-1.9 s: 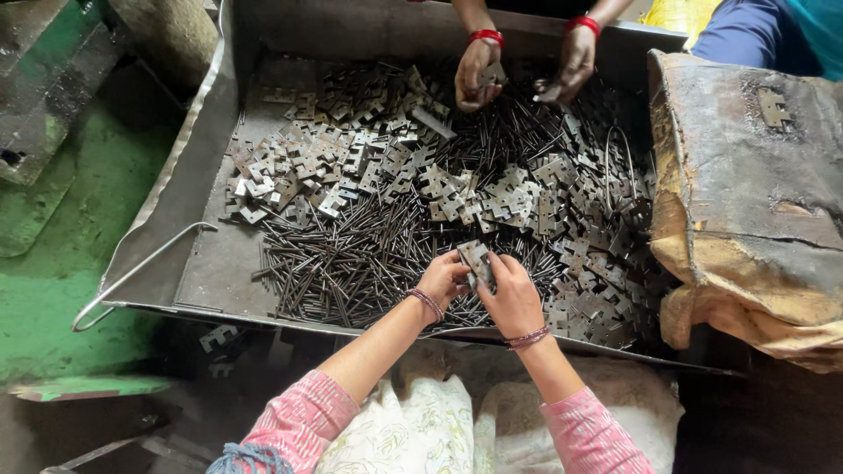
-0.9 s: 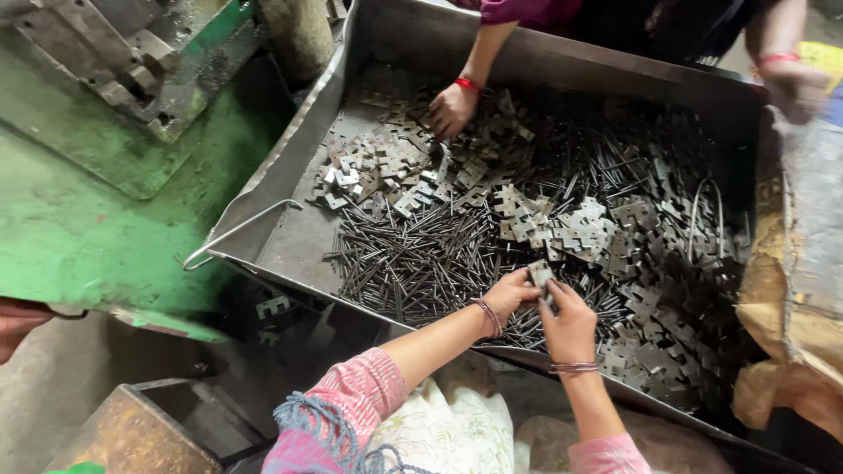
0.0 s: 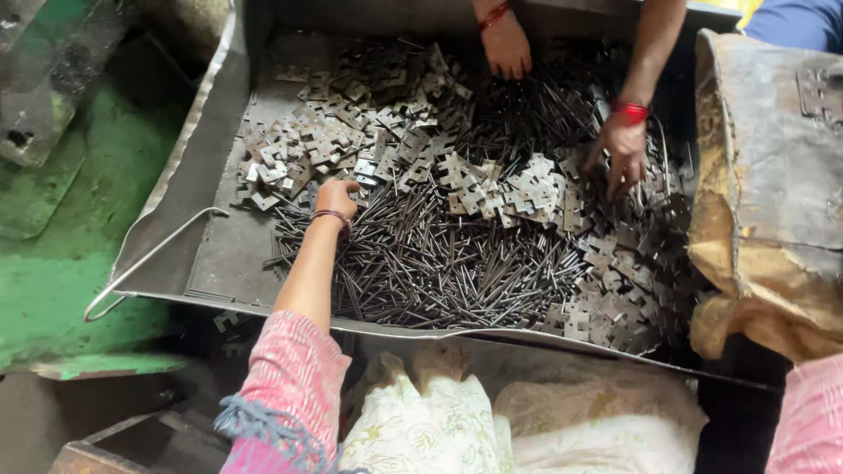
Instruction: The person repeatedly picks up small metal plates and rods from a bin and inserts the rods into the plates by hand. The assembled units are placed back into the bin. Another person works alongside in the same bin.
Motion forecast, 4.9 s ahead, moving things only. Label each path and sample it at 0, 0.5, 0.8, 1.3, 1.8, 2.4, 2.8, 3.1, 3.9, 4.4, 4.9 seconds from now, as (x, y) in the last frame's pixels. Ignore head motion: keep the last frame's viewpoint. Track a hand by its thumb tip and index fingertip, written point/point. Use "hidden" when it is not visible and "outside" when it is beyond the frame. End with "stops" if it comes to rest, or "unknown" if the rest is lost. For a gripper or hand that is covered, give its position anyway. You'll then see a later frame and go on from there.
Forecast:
assembled metal hinge: (706, 225) outside outside outside outside outside hidden hidden hidden hidden hidden
notched metal hinge plate: hidden (453, 220) hidden hidden hidden hidden hidden (481, 269) (476, 270) (473, 278) (480, 275)
notched metal hinge plate: hidden hidden hidden hidden hidden hidden hidden (565, 303) (533, 273) (488, 284) (487, 278)
left hand: (348, 198)/(357, 188) (433, 221)/(443, 214) (493, 273)/(493, 271) (483, 263)/(494, 266) (476, 262)/(485, 251) (510, 289)/(511, 288) (503, 270)/(500, 266) (490, 264)/(490, 260) (489, 266)/(485, 255) (473, 242)/(489, 260) (478, 247)/(490, 258)

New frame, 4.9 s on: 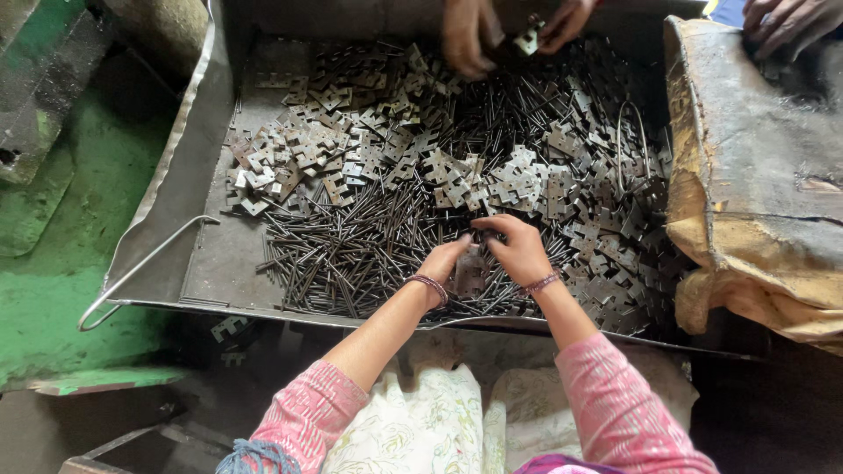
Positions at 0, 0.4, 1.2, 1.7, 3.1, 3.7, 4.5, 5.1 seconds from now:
notched metal hinge plate: (468, 267) (463, 252) hidden hidden (827, 186) hidden hidden hidden
notched metal hinge plate: (474, 270) (469, 261) hidden hidden outside hidden hidden hidden
notched metal hinge plate: hidden hidden hidden hidden (449, 239) (446, 266) (461, 262) (459, 261)
left hand: (465, 239)/(478, 250) (468, 248)/(475, 243) (333, 202)/(339, 194) (334, 209)/(346, 200) (444, 248)/(452, 234) (428, 271)/(433, 261) (463, 261)/(466, 256) (469, 261)/(467, 252)
right hand: (488, 240)/(477, 224) (466, 279)/(475, 247) unknown

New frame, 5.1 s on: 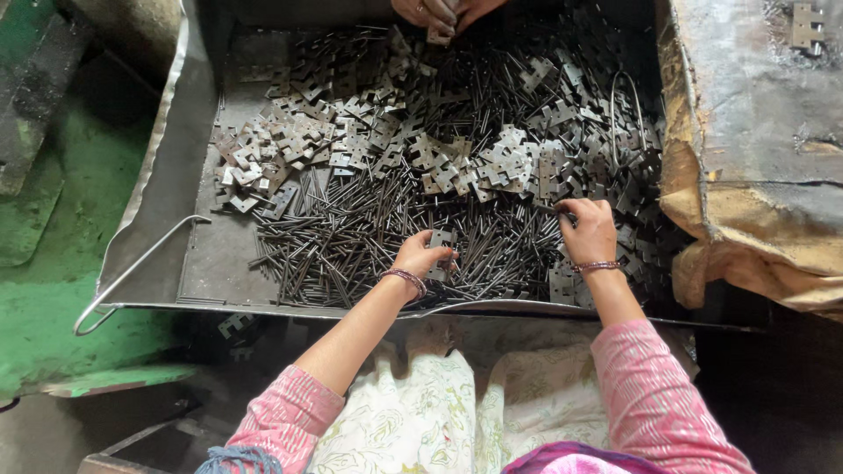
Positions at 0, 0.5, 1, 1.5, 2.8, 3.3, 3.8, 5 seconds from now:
notched metal hinge plate: (441, 253) (442, 253) (436, 265) (439, 245) (458, 241) hidden hidden (833, 137)
notched metal hinge plate: (568, 217) (457, 261) (442, 265) (446, 248) (460, 244) hidden hidden outside
notched metal hinge plate: hidden hidden hidden hidden hidden hidden (317, 175) (451, 233)
left hand: (450, 252)/(449, 242) (452, 247)/(455, 248) (429, 221)/(453, 241) (444, 243)/(448, 233) (445, 239)/(446, 221) (277, 202)/(276, 201) (320, 194)/(323, 198) (454, 239)/(448, 225)
right hand: (562, 216)/(558, 209) (474, 250)/(460, 242) (452, 255)/(433, 245) (451, 255)/(454, 226) (465, 255)/(468, 220) unknown

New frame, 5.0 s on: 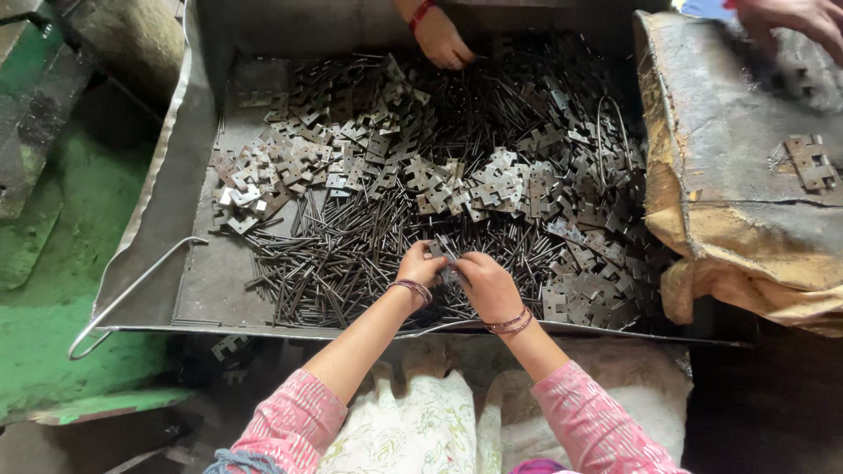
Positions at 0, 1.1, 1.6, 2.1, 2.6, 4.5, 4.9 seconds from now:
notched metal hinge plate: (443, 253) (443, 261) (450, 273) (441, 277) (452, 264) hidden hidden
notched metal hinge plate: hidden (556, 230) (463, 267) (452, 279) (464, 266) hidden hidden
left hand: (445, 259)/(439, 245) (449, 258)/(451, 249) (444, 246)/(454, 250) (436, 236)/(455, 252) (445, 246)/(458, 249) (246, 188)/(242, 185) (414, 249)/(422, 240)
right hand: (460, 273)/(457, 262) (562, 236)/(568, 236) (486, 270)/(467, 261) (463, 271)/(436, 264) (455, 275)/(468, 254) (708, 169)/(714, 151) (515, 284)/(512, 268)

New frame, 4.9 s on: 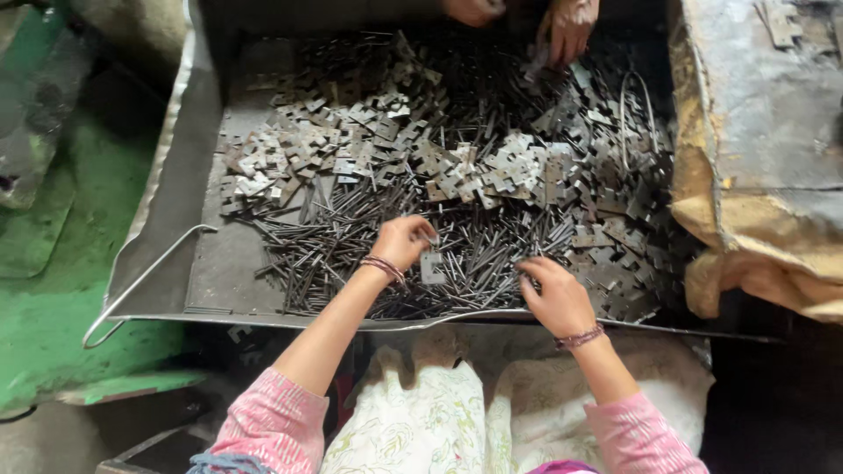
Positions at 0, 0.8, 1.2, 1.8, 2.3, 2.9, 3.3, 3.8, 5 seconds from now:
notched metal hinge plate: (432, 267) (479, 259) (496, 251) (486, 257) (466, 255) (463, 256) (454, 249) (454, 251) (456, 234)
notched metal hinge plate: hidden hidden hidden hidden hidden hidden hidden (571, 243) (472, 244)
left hand: (419, 239)/(427, 230) (472, 265)/(478, 239) (479, 259)/(479, 257) (477, 266)/(470, 261) (470, 242)/(471, 239) (468, 248)/(468, 225) (466, 245)/(456, 222) (457, 227)/(454, 219) (451, 224)/(456, 208)
right hand: (523, 277)/(520, 260) (533, 268)/(533, 244) (534, 267)/(534, 241) (536, 265)/(536, 243) (581, 272)/(593, 258) (572, 270)/(579, 250) (563, 273)/(566, 256) (563, 246)/(560, 227) (472, 266)/(472, 239)

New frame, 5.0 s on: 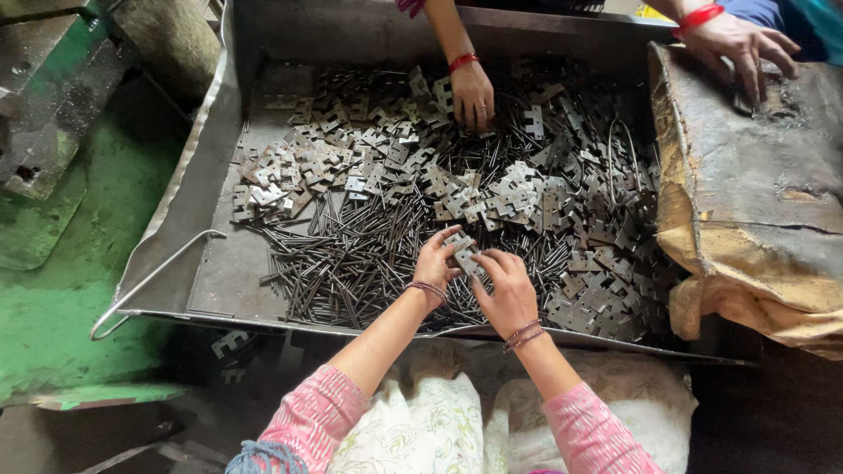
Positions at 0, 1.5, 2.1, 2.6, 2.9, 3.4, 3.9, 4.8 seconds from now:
rusty notched hinge plate: hidden hidden (441, 271) (449, 260) (454, 253) (463, 263) (469, 271) (468, 258)
left hand: (454, 243)/(459, 228) (309, 238)/(292, 218) (418, 265)/(421, 261) (438, 274)/(441, 264) (453, 263)/(454, 250) (465, 275)/(467, 257) (467, 271)/(470, 256) (462, 267)/(472, 253)
right hand: (475, 280)/(476, 254) (708, 198)/(703, 180) (498, 291)/(488, 275) (492, 301)/(484, 291) (493, 291)/(488, 280) (471, 257)/(473, 245) (584, 265)/(582, 253) (469, 265)/(484, 262)

